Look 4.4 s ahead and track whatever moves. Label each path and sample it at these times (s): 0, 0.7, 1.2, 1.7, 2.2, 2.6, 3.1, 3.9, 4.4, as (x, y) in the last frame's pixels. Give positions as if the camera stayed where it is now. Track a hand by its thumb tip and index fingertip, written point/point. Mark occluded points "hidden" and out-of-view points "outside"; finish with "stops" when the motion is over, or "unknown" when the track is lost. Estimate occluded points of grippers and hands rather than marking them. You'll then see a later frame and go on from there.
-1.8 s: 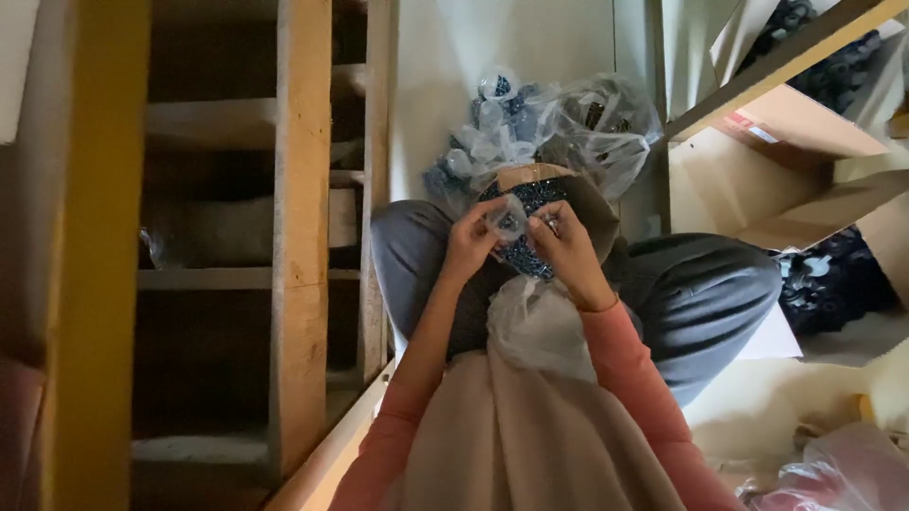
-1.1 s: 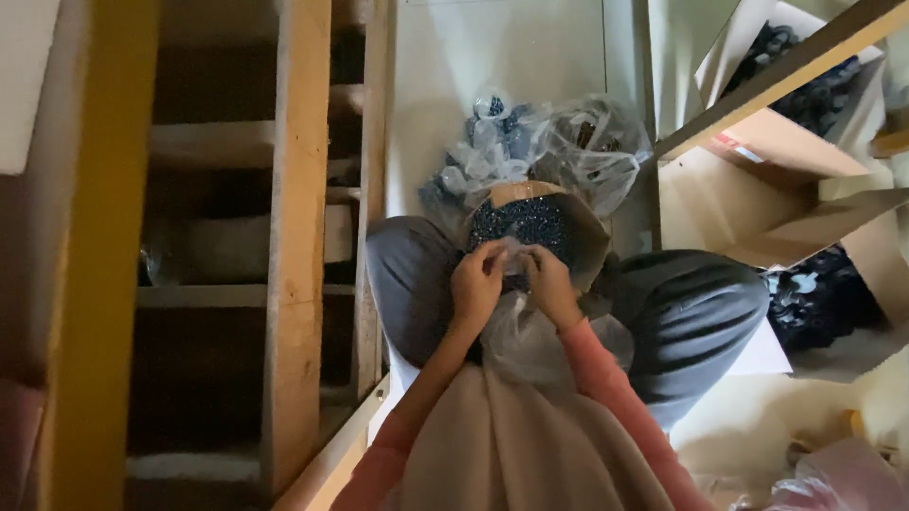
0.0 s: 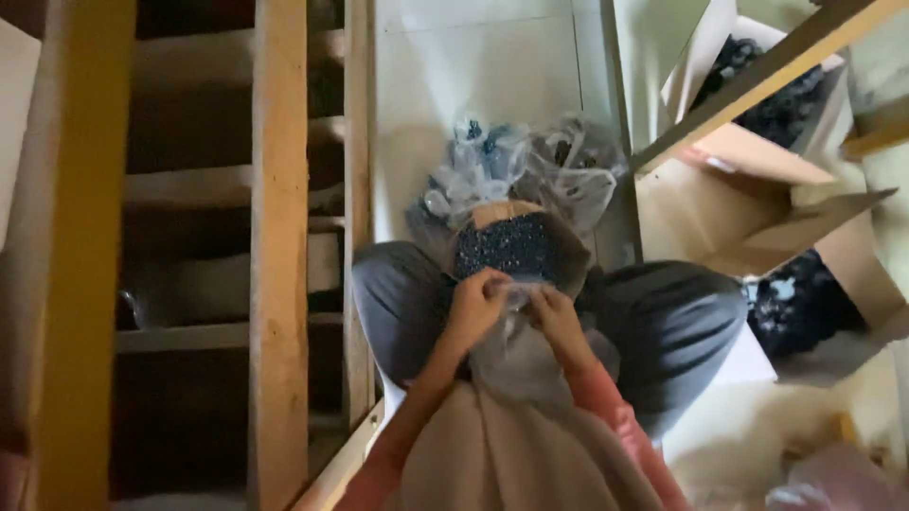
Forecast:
left hand: (505, 283)/(509, 280) (515, 283)/(512, 275) (506, 272)/(510, 272) (506, 281)/(509, 279) (505, 280)/(507, 278) (491, 267)/(492, 267) (490, 264)/(495, 267) (501, 275)/(505, 274) (500, 273)/(505, 274)
right hand: (527, 288)/(523, 301) (533, 286)/(529, 285) (563, 273)/(552, 269) (518, 292)/(517, 283) (559, 269)/(546, 262) (542, 287)/(542, 292) (508, 288)/(504, 279) (554, 275)/(539, 269) (546, 285)/(539, 295)

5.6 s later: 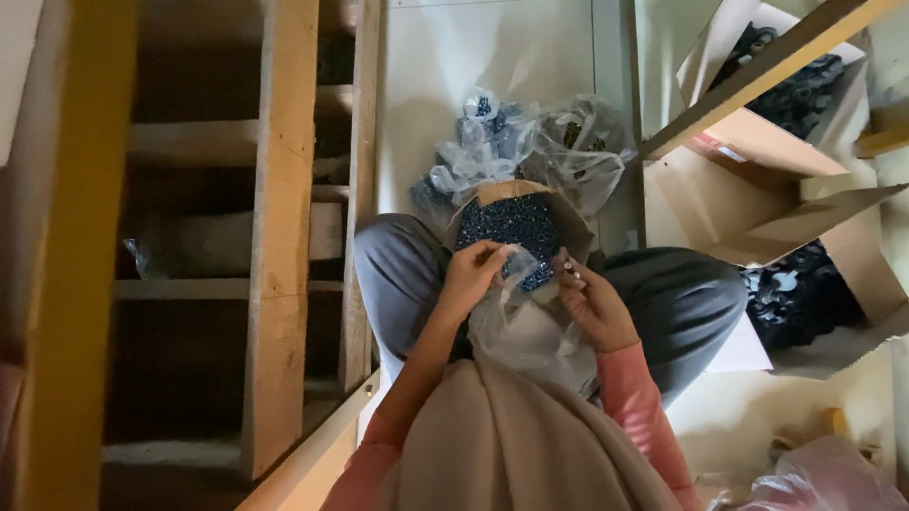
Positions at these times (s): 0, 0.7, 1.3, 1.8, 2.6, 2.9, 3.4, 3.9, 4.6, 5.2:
right hand: (568, 261)/(561, 249) (527, 265)/(512, 238) (568, 260)/(561, 243) (522, 270)/(507, 251) (539, 258)/(523, 230) (549, 265)/(537, 237) (569, 258)/(567, 249) (535, 276)/(523, 250) (542, 266)/(534, 246) (554, 258)/(561, 239)

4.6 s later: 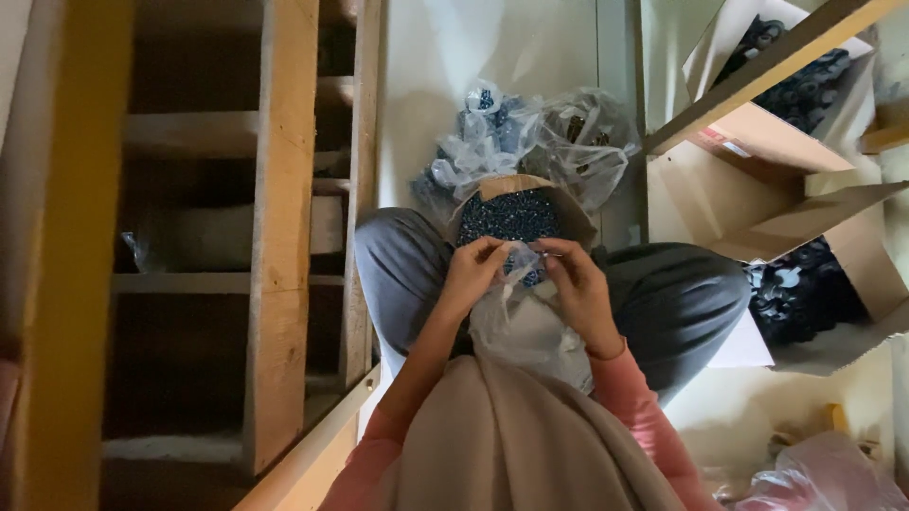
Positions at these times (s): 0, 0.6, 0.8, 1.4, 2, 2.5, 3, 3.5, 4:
small clear plastic bag: (521, 261) (519, 260) (517, 260) (515, 259) (490, 243) (493, 247) (499, 265) (496, 265) (507, 256)
left hand: (505, 245)/(511, 249) (505, 245)/(508, 248) (504, 245)/(508, 247) (499, 245)/(503, 245) (478, 230)/(481, 236) (480, 234)/(485, 238) (488, 252)/(493, 258) (483, 255)/(484, 252) (489, 246)/(498, 241)
right hand: (548, 261)/(541, 241) (560, 253)/(568, 234) (552, 259)/(560, 232) (540, 245)/(531, 224) (529, 264)/(528, 265) (528, 292)/(536, 283) (533, 299)/(533, 300) (540, 304)/(545, 297) (525, 222)/(527, 206)

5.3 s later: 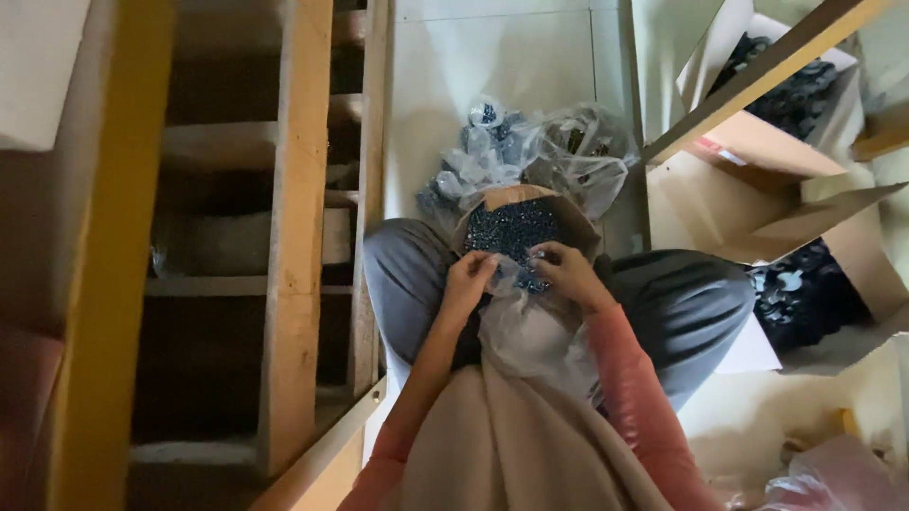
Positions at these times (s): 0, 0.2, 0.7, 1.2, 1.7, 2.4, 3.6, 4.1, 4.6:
right hand: (531, 264)/(530, 252) (545, 265)/(534, 255) (520, 282)/(519, 273) (534, 260)/(531, 265) (520, 261)/(516, 256) (546, 254)/(545, 248) (534, 260)/(534, 247) (533, 268)/(528, 258) (569, 287)/(554, 266)

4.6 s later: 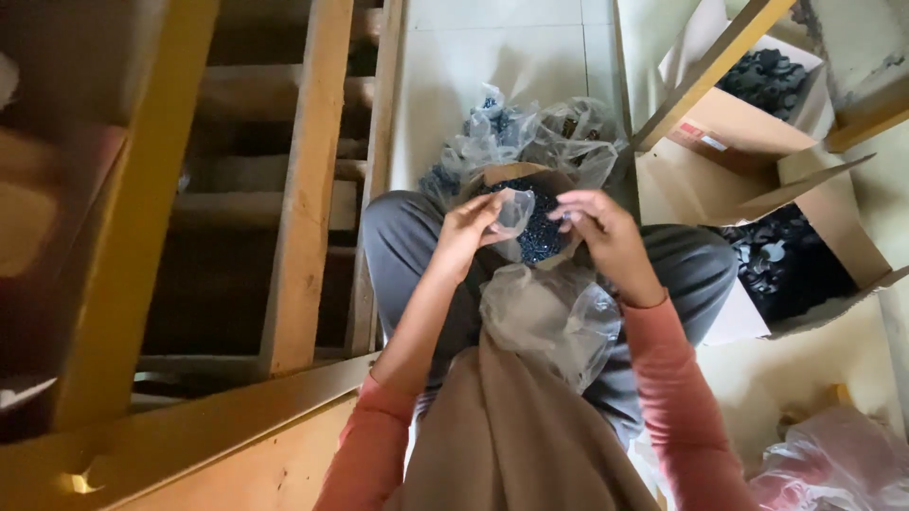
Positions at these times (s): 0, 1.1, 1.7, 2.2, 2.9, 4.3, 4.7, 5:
small clear plastic bag: (513, 212) (532, 156) (506, 178) (499, 180) (500, 199) (501, 204) stops
handful of small blue metal screws: hidden hidden hidden hidden (543, 213) (532, 193) hidden hidden
left hand: (499, 202)/(504, 195) (522, 142)/(529, 137) (500, 166)/(502, 169) (489, 164)/(495, 168) (489, 186)/(494, 186) (490, 192)/(495, 190) stops
right hand: (570, 218)/(556, 197) (547, 135)/(535, 110) (522, 228)/(521, 208) (512, 248)/(510, 224) (548, 198)/(535, 198) (538, 178)/(533, 175) (515, 177)/(506, 174) (557, 196)/(543, 192)

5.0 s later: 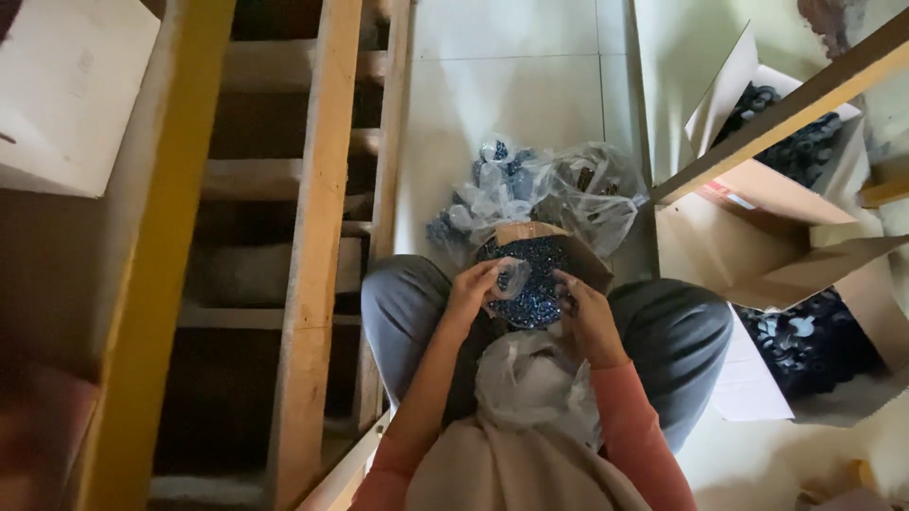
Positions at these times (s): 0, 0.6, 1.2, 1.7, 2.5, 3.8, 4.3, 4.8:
right hand: (571, 280)/(555, 270) (532, 284)/(526, 264) (562, 271)/(552, 275) (538, 283)/(527, 270) (511, 283)/(511, 271) (546, 293)/(536, 267) (554, 271)/(562, 253) (518, 279)/(518, 261)

